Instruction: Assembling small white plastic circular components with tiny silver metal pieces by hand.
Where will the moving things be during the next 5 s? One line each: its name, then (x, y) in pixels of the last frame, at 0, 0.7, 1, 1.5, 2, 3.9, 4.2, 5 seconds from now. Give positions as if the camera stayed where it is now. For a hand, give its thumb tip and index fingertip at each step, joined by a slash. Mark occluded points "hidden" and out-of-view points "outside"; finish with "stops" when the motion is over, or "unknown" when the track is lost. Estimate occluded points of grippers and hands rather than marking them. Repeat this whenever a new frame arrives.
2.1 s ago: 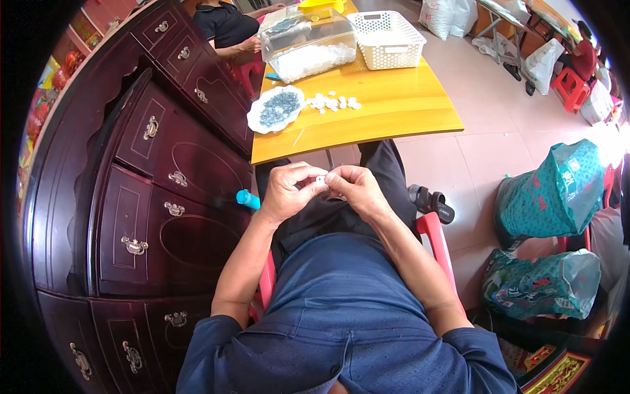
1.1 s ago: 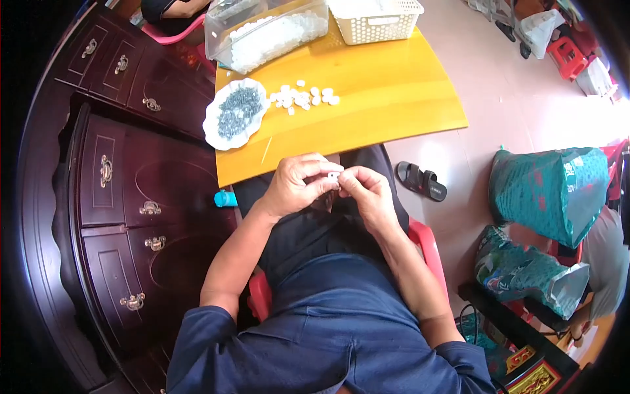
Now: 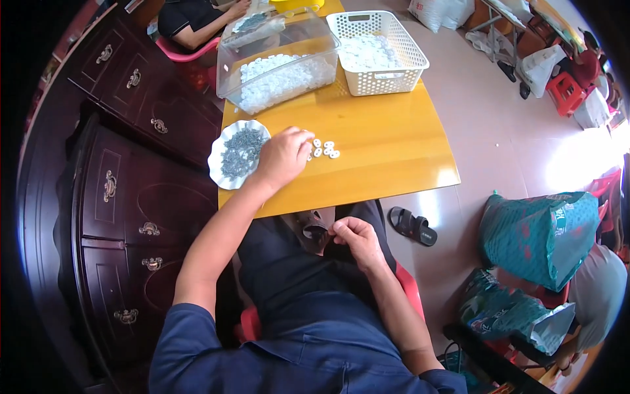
small white plastic disc: hidden hidden hidden hidden (317, 192) (303, 243) (306, 248) (301, 248)
left hand: (310, 146)/(314, 139) (315, 169)/(314, 156) (315, 175)/(314, 163) (324, 205)/(317, 188) (320, 207)/(320, 198) (297, 244)/(300, 241) (297, 251)/(299, 248) (294, 250)/(296, 247)
right hand: (337, 223)/(331, 230) (333, 223)/(329, 231) (329, 223)/(324, 229) (323, 231)/(321, 236) (320, 234)/(318, 237) (311, 241)/(307, 243) (313, 243)/(309, 245) (307, 249)/(304, 245)

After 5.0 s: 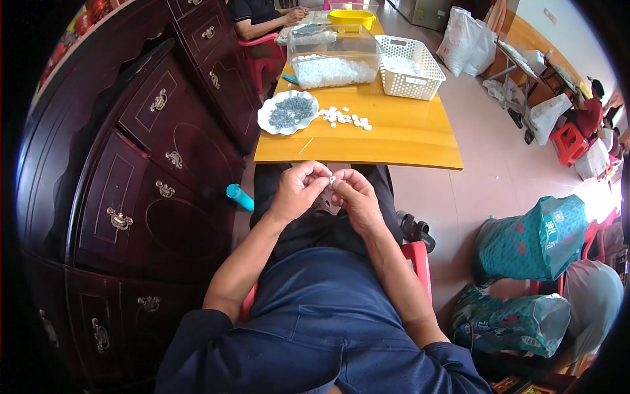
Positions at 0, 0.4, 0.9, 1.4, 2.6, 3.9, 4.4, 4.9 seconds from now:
small white plastic disc: (332, 179) (332, 180) (331, 181) (331, 180) (333, 180) (348, 177) stops
small white plastic disc: hidden hidden hidden hidden hidden (357, 122) (347, 142) (344, 138)
right hand: (337, 180)/(335, 178) (335, 181)/(332, 177) (334, 181)/(332, 176) (334, 182)/(333, 176) (334, 183)/(339, 178) (349, 177)/(349, 173) stops

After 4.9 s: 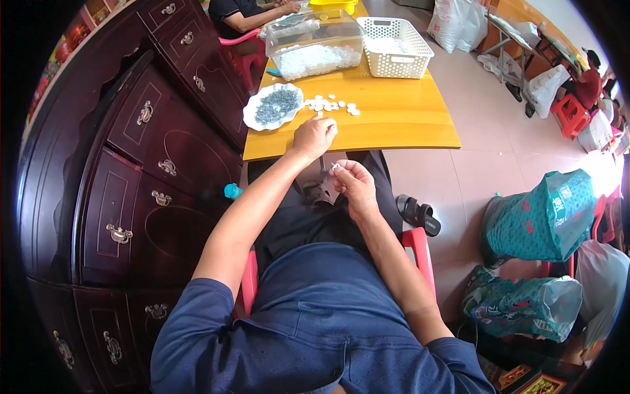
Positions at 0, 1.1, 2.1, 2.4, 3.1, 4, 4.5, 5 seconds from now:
small white plastic disc: (335, 166) (335, 163) (320, 172) (321, 173) (315, 176) stops
small white plastic disc: (333, 127) (312, 168) (312, 170) (312, 171) (313, 175) stops
left hand: (336, 129)/(332, 127) (311, 173)/(316, 163) (310, 175)/(314, 163) (311, 175)/(316, 164) (312, 179)/(319, 170) (318, 184)/(320, 167) stops
right hand: (337, 168)/(337, 164) (337, 165)/(338, 161) (324, 173)/(322, 169) (323, 174)/(321, 170) (319, 178)/(316, 177) (325, 173)/(321, 177) (323, 173)/(319, 177) (320, 174)/(315, 177)

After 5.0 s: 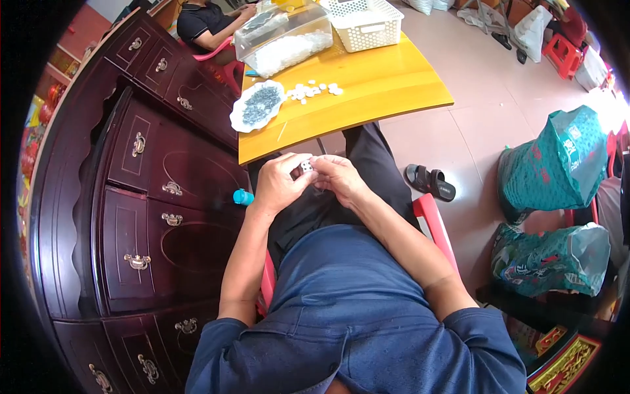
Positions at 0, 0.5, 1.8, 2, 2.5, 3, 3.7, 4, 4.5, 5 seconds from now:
small white plastic disc: (306, 166) (307, 165) (308, 165) (308, 164) (310, 162) (323, 153) (345, 146) hidden hidden hidden
small white plastic disc: (305, 165) (306, 164) (307, 165) (307, 164) (310, 162) (323, 153) (345, 146) hidden hidden hidden
left hand: (313, 174)/(312, 158) (312, 169)/(311, 157) (311, 170)/(312, 157) (312, 170)/(313, 158) (315, 168)/(314, 155) (326, 157)/(327, 147) (347, 148)/(350, 139) (346, 140)/(347, 139) (323, 84)/(325, 78) (323, 103)/(321, 94)
right hand: (314, 160)/(310, 164) (314, 158)/(311, 164) (314, 159)/(311, 166) (315, 160)/(312, 166) (316, 157)/(313, 163) (330, 148)/(326, 156) (353, 144)/(347, 151) (353, 149)/(346, 158) (353, 156)/(347, 164) (353, 157)/(347, 165)

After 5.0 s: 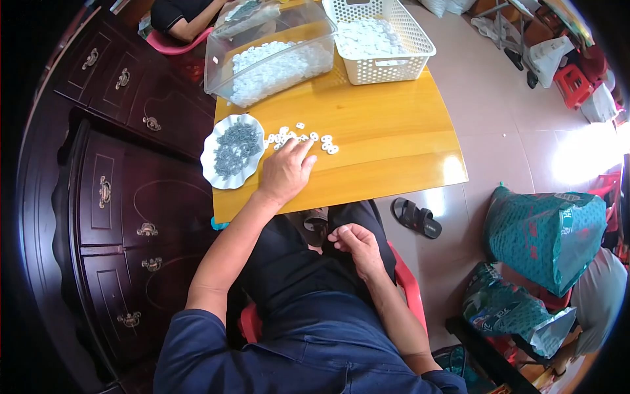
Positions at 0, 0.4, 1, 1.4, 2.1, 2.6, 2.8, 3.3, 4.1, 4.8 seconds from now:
small white plastic disc: hidden hidden (314, 170) (318, 171) (320, 167) (319, 192) (319, 203) (318, 230) (305, 252) (301, 258)
left hand: (313, 158)/(311, 144) (315, 166)/(315, 152) (319, 188)/(321, 172) (318, 191)/(322, 174) (318, 202)/(318, 185) (316, 212)/(314, 207) (312, 208)/(308, 206) (300, 230)/(301, 229) (288, 253)/(288, 240) (293, 257)/(290, 241)
right hand: (342, 227)/(335, 235) (342, 227)/(335, 234) (341, 228)/(335, 235) (347, 218)/(340, 225) (326, 167)/(331, 162) (320, 173)/(328, 172) (324, 186)/(329, 187) (320, 230)/(318, 222) (307, 254)/(304, 245) (304, 258)/(305, 252)

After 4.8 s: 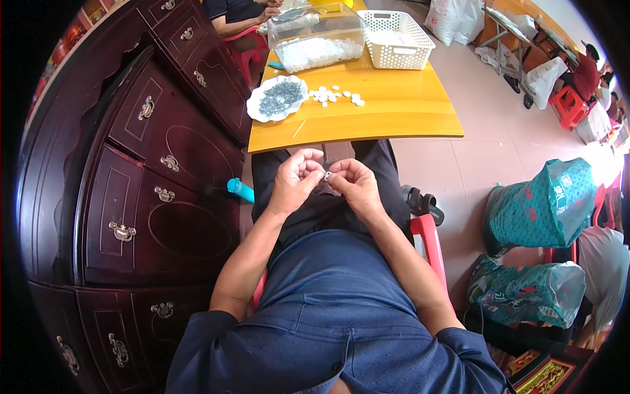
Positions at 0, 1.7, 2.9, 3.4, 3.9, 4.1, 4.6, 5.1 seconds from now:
small white plastic disc: (328, 175) (350, 157) (342, 164) (334, 172) (336, 170) (336, 170) (334, 172) (332, 174)
small white plastic disc: hidden (342, 102) (321, 148) (322, 162) (318, 161) (320, 163) stops
left hand: (321, 172)/(321, 156) (339, 107)/(342, 102) (322, 148)/(323, 145) (322, 166)/(325, 160) (316, 167)/(320, 161) (317, 165)/(321, 164) (315, 167)/(318, 167) (319, 172)/(324, 164)
right hand: (330, 176)/(332, 171) (352, 160)/(351, 154) (344, 167)/(343, 162) (337, 173)/(336, 168) (340, 171)/(338, 167) (340, 171)/(338, 167) (338, 172)/(336, 168) (335, 175)/(333, 171)

